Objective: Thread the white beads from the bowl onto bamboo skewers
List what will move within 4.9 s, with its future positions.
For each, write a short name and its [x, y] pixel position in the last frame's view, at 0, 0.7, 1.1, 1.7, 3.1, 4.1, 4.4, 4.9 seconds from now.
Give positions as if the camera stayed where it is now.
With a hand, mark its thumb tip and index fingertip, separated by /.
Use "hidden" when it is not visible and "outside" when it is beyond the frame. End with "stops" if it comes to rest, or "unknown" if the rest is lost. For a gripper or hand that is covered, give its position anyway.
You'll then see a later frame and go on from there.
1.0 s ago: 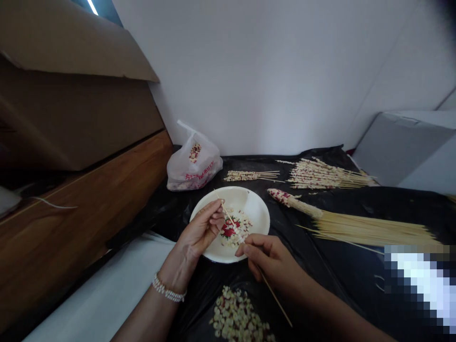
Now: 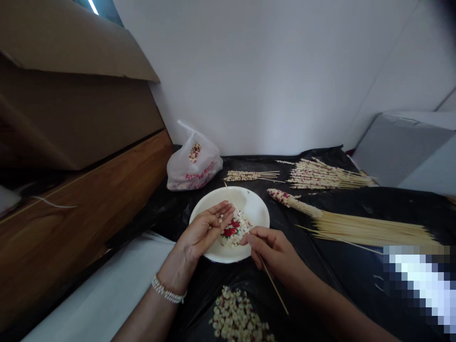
bamboo skewer with beads: [254, 246] [251, 250] [249, 256] [247, 262] [247, 261] [248, 260] [250, 257] [251, 248]
small handful of white beads: [220, 219] [215, 217] [209, 214] [208, 214] [208, 219] [210, 219] [215, 225] [221, 232]
left hand: [221, 229]/[225, 200] [216, 204]/[219, 198] [212, 203]/[213, 193] [211, 201]/[210, 192] [210, 199]/[211, 195] [214, 202]/[213, 197] [224, 206]/[226, 203] [235, 213]/[238, 211]
right hand: [243, 236]/[240, 248] [241, 241]/[238, 255] [237, 245]/[235, 262] [234, 251]/[232, 266] [237, 251]/[234, 266] [237, 252]/[239, 269] [240, 244]/[241, 260] [242, 239]/[248, 258]

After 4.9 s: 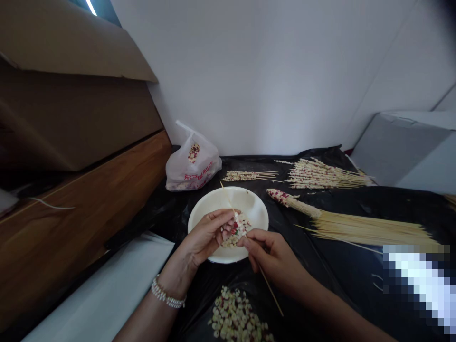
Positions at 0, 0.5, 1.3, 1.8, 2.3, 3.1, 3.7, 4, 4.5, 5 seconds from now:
bamboo skewer with beads: [250, 248] [251, 247] [249, 251] [244, 266] [243, 266] [243, 267] [243, 265] [243, 264] stops
small handful of white beads: [220, 233] [215, 223] [213, 222] [208, 217] stops
left hand: [234, 213]/[237, 211] [219, 213]/[221, 200] [215, 209]/[219, 198] [210, 202]/[210, 195] stops
right hand: [241, 239]/[248, 258] [241, 239]/[243, 256] [240, 241]/[242, 259] [231, 261]/[230, 274] [231, 260]/[231, 274] [230, 258]/[230, 272] [230, 258]/[230, 271] [231, 257]/[232, 270] [232, 256]/[233, 270] [235, 255]/[234, 268]

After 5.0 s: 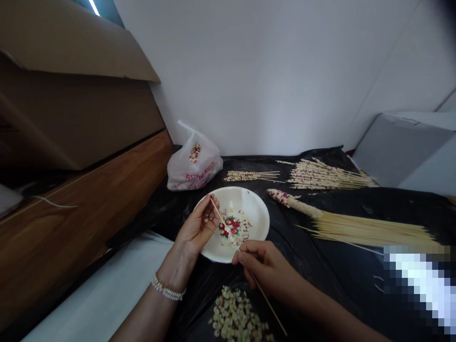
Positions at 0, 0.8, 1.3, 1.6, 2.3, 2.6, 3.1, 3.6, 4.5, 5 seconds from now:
bamboo skewer with beads: [246, 262] [247, 261] [249, 259] [250, 255] [250, 252] [250, 252] [250, 252] [248, 256] [242, 270] [242, 268]
small handful of white beads: [209, 216] [212, 219] [217, 222] [218, 226] [213, 220] [212, 215] [212, 217] [210, 214] stops
left hand: [209, 199]/[210, 197] [213, 200]/[216, 197] [222, 205]/[227, 203] [228, 209]/[231, 207] [217, 216]/[218, 201] [217, 216]/[216, 201] [215, 213]/[218, 199] [212, 206]/[216, 197] [210, 203]/[210, 194] [211, 204]/[210, 194]
right hand: [235, 255]/[234, 268] [237, 254]/[239, 270] [240, 248]/[248, 266] [240, 245]/[248, 264] [241, 241]/[242, 258] [241, 242]/[242, 259] [240, 242]/[243, 260] [239, 246]/[238, 262] [229, 265]/[229, 276] [229, 261]/[229, 274]

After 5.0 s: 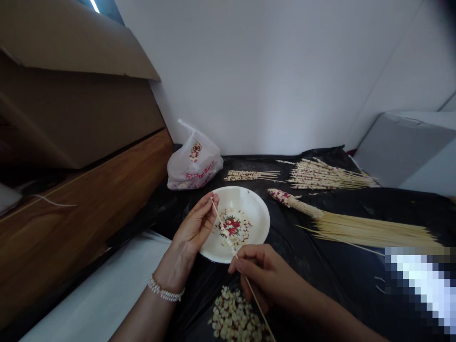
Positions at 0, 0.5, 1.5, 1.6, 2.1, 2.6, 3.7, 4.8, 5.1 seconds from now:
bamboo skewer with beads: [242, 268] [242, 267] [244, 266] [244, 266] [246, 263] [249, 258] [249, 255] [243, 265] [243, 265]
small handful of white beads: [208, 213] [208, 213] [209, 214] [209, 214] [212, 215] [218, 222] [217, 211] hidden hidden
left hand: [211, 204]/[210, 194] [212, 203]/[211, 194] [210, 200]/[212, 196] [210, 200]/[212, 196] [213, 200]/[216, 197] [226, 206]/[229, 206] [220, 210]/[223, 198] [206, 201]/[207, 192] [208, 200]/[207, 193]
right hand: [229, 261]/[229, 274] [231, 262]/[230, 273] [230, 257]/[231, 273] [231, 257]/[232, 272] [232, 254]/[234, 268] [237, 250]/[239, 263] [239, 244]/[237, 257] [230, 259]/[230, 274] [230, 259]/[232, 274]

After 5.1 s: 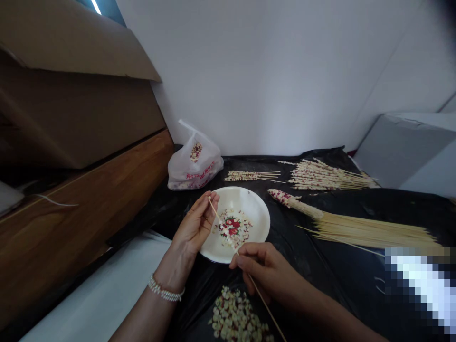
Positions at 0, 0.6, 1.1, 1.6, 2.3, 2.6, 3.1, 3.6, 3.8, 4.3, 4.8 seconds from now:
bamboo skewer with beads: [243, 265] [244, 264] [244, 265] [246, 262] [253, 250] [256, 247] [255, 246] [257, 245] [257, 245] [253, 256] [253, 261]
small handful of white beads: hidden hidden hidden hidden hidden hidden hidden hidden [220, 229] [211, 218] [212, 219]
left hand: [208, 200]/[208, 193] [208, 201]/[207, 191] [208, 202]/[207, 192] [210, 202]/[211, 195] [229, 208]/[233, 201] [240, 224]/[238, 236] [251, 249]/[242, 254] unknown
right hand: [231, 259]/[233, 274] [232, 256]/[231, 270] [231, 257]/[232, 271] [235, 256]/[235, 271] [243, 240]/[243, 255] [246, 235]/[242, 246] [246, 237]/[248, 249] [246, 233]/[252, 250] [246, 233]/[247, 247] [241, 244]/[239, 255] [239, 249]/[237, 259]

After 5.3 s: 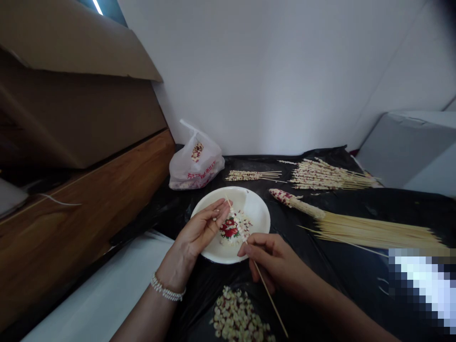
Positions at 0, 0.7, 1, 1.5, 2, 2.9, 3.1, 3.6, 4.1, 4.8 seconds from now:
bamboo skewer with beads: [254, 260] [251, 263] [248, 265] [248, 266] [248, 266] [249, 264] [248, 265] [248, 266] [247, 266] [252, 259]
left hand: [221, 215]/[223, 198] [212, 202]/[214, 193] [210, 201]/[212, 195] [210, 199]/[212, 194] [210, 199]/[211, 194] [212, 200]/[213, 196] [212, 200]/[213, 196] [213, 200]/[214, 197] [213, 201]/[213, 196] [223, 206]/[224, 202]
right hand: [241, 246]/[239, 259] [237, 253]/[238, 267] [235, 258]/[236, 271] [235, 261]/[235, 272] [234, 258]/[235, 272] [235, 257]/[236, 269] [235, 258]/[235, 270] [234, 258]/[235, 270] [234, 258]/[236, 271] [239, 247]/[238, 260]

